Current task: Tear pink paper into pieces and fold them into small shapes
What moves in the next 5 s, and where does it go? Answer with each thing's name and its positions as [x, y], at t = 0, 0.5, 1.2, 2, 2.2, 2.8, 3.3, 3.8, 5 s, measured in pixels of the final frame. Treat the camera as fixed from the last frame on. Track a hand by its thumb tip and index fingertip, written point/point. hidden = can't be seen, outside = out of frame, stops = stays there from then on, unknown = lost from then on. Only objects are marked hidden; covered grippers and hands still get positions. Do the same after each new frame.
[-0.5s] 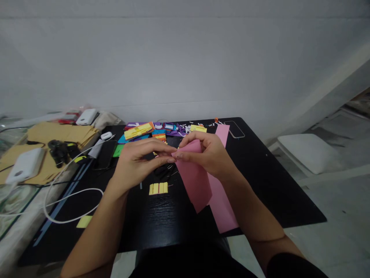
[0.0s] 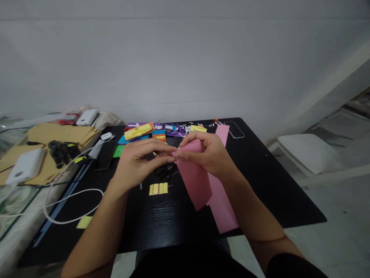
folded pink paper sheet: [194, 175] [194, 175] [193, 174] [189, 180] [189, 180] [184, 175] [182, 170] [182, 169] [173, 158]
left hand: [176, 159]/[178, 152] [174, 156]/[177, 153] [175, 157]/[177, 151] [172, 150]/[167, 157] [173, 151]/[169, 157] [171, 150]/[171, 145] [171, 148]/[172, 143] [170, 146]/[170, 142] [149, 129]/[148, 134]
right hand: [175, 155]/[180, 149] [175, 155]/[180, 148] [174, 155]/[181, 148] [177, 151]/[180, 146] [177, 151]/[179, 147] [182, 143]/[185, 139] [181, 142]/[182, 135] [182, 142]/[185, 146] [183, 154]/[186, 155]

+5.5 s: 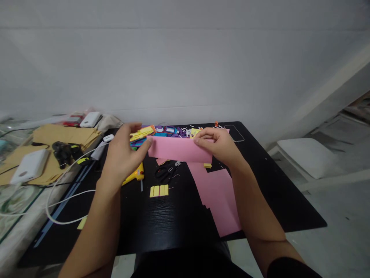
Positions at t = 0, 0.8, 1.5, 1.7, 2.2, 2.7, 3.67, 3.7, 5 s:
folded pink paper sheet: [180, 150] [169, 154] [171, 160] [169, 167] [170, 168] [174, 163] [184, 145] [183, 145] [189, 155]
left hand: [152, 139]/[146, 127] [168, 143]/[166, 149] [168, 142]/[167, 147] [166, 141]/[166, 144] [164, 139]/[164, 141] [168, 141]/[168, 145] [161, 146]/[160, 151] [159, 145]/[157, 149] [172, 146]/[168, 155]
right hand: [193, 139]/[195, 142] [193, 133]/[194, 133] [181, 147]/[186, 147] [182, 148]/[184, 148] [183, 147]/[184, 149] [186, 141]/[190, 143] [209, 121]/[209, 124] [209, 121]/[209, 124] [186, 137]/[188, 141]

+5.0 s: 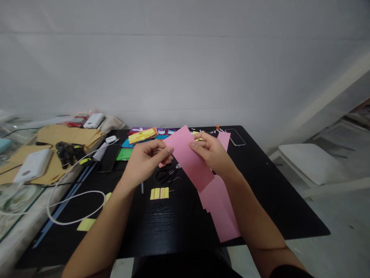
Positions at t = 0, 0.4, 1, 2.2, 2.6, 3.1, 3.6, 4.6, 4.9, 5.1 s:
folded pink paper sheet: [191, 158] [190, 161] [189, 163] [173, 157] [176, 169] [175, 160] [179, 168] [176, 222] [175, 227] [184, 200]
left hand: [175, 149]/[170, 157] [177, 155]/[175, 160] [173, 151]/[167, 161] [153, 142]/[151, 146] [179, 158]/[179, 162] [162, 149]/[157, 155] [175, 158]/[175, 161] [164, 207]/[163, 213] [171, 208]/[170, 208] [165, 178]/[171, 177]
right hand: [188, 141]/[190, 144] [184, 145]/[186, 151] [187, 139]/[193, 151] [196, 149]/[199, 154] [185, 157]/[187, 163] [196, 148]/[199, 154] [179, 159]/[180, 162] [195, 218]/[194, 212] [177, 220]/[176, 213] [182, 188]/[184, 179]

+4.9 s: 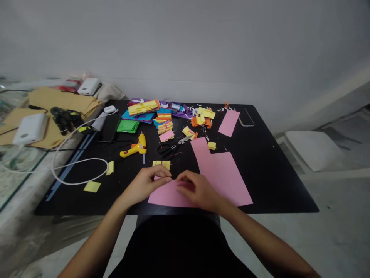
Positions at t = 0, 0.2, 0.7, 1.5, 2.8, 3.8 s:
folded pink paper sheet: [175, 195] [185, 173] [182, 168] [187, 174] [176, 173] [173, 180]
left hand: [171, 179]/[170, 179] [167, 151]/[173, 150] [178, 146]/[184, 148] [182, 158]/[188, 156] [186, 164]/[187, 164] [185, 162]/[183, 166]
right hand: [177, 189]/[176, 183] [184, 162]/[185, 154] [184, 157]/[185, 154] [185, 162]/[189, 155] [189, 154]/[190, 160] [184, 165]/[188, 163]

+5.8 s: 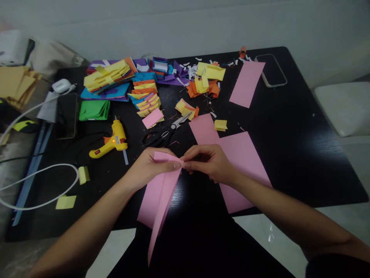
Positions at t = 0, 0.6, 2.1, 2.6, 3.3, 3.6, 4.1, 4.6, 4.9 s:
folded pink paper sheet: [161, 195] [160, 195] [161, 197] [162, 197] [162, 195] [164, 190] [165, 192] [176, 159] [178, 131]
left hand: [182, 165]/[180, 164] [182, 163]/[180, 165] [183, 165]/[180, 166] [184, 165]/[180, 167] [177, 155]/[175, 161] [180, 157]/[179, 160] [182, 158]/[181, 158] [180, 164]/[175, 166] [162, 151]/[157, 147]
right hand: [182, 169]/[182, 160] [182, 168]/[181, 159] [182, 168]/[183, 163] [183, 164]/[186, 165] [183, 160]/[187, 161] [187, 153]/[189, 156] [182, 160]/[185, 160] [201, 131]/[202, 135] [216, 118]/[215, 124]

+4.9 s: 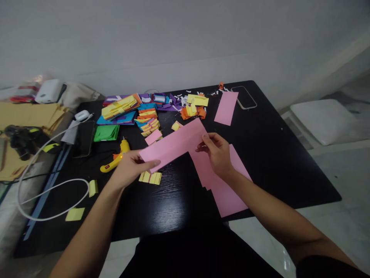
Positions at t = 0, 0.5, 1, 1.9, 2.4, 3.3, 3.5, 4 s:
folded pink paper sheet: [173, 146] [175, 177] [187, 188] [193, 197] [197, 200] stops
left hand: [161, 163]/[157, 160] [160, 152]/[158, 156] [178, 165]/[174, 169] [181, 169]/[179, 177] [176, 171]/[178, 166] [178, 171]/[179, 169] stops
right hand: [201, 135]/[202, 140] [182, 173]/[176, 171] [178, 166]/[179, 163] [177, 165]/[180, 162] [177, 168]/[179, 163] stops

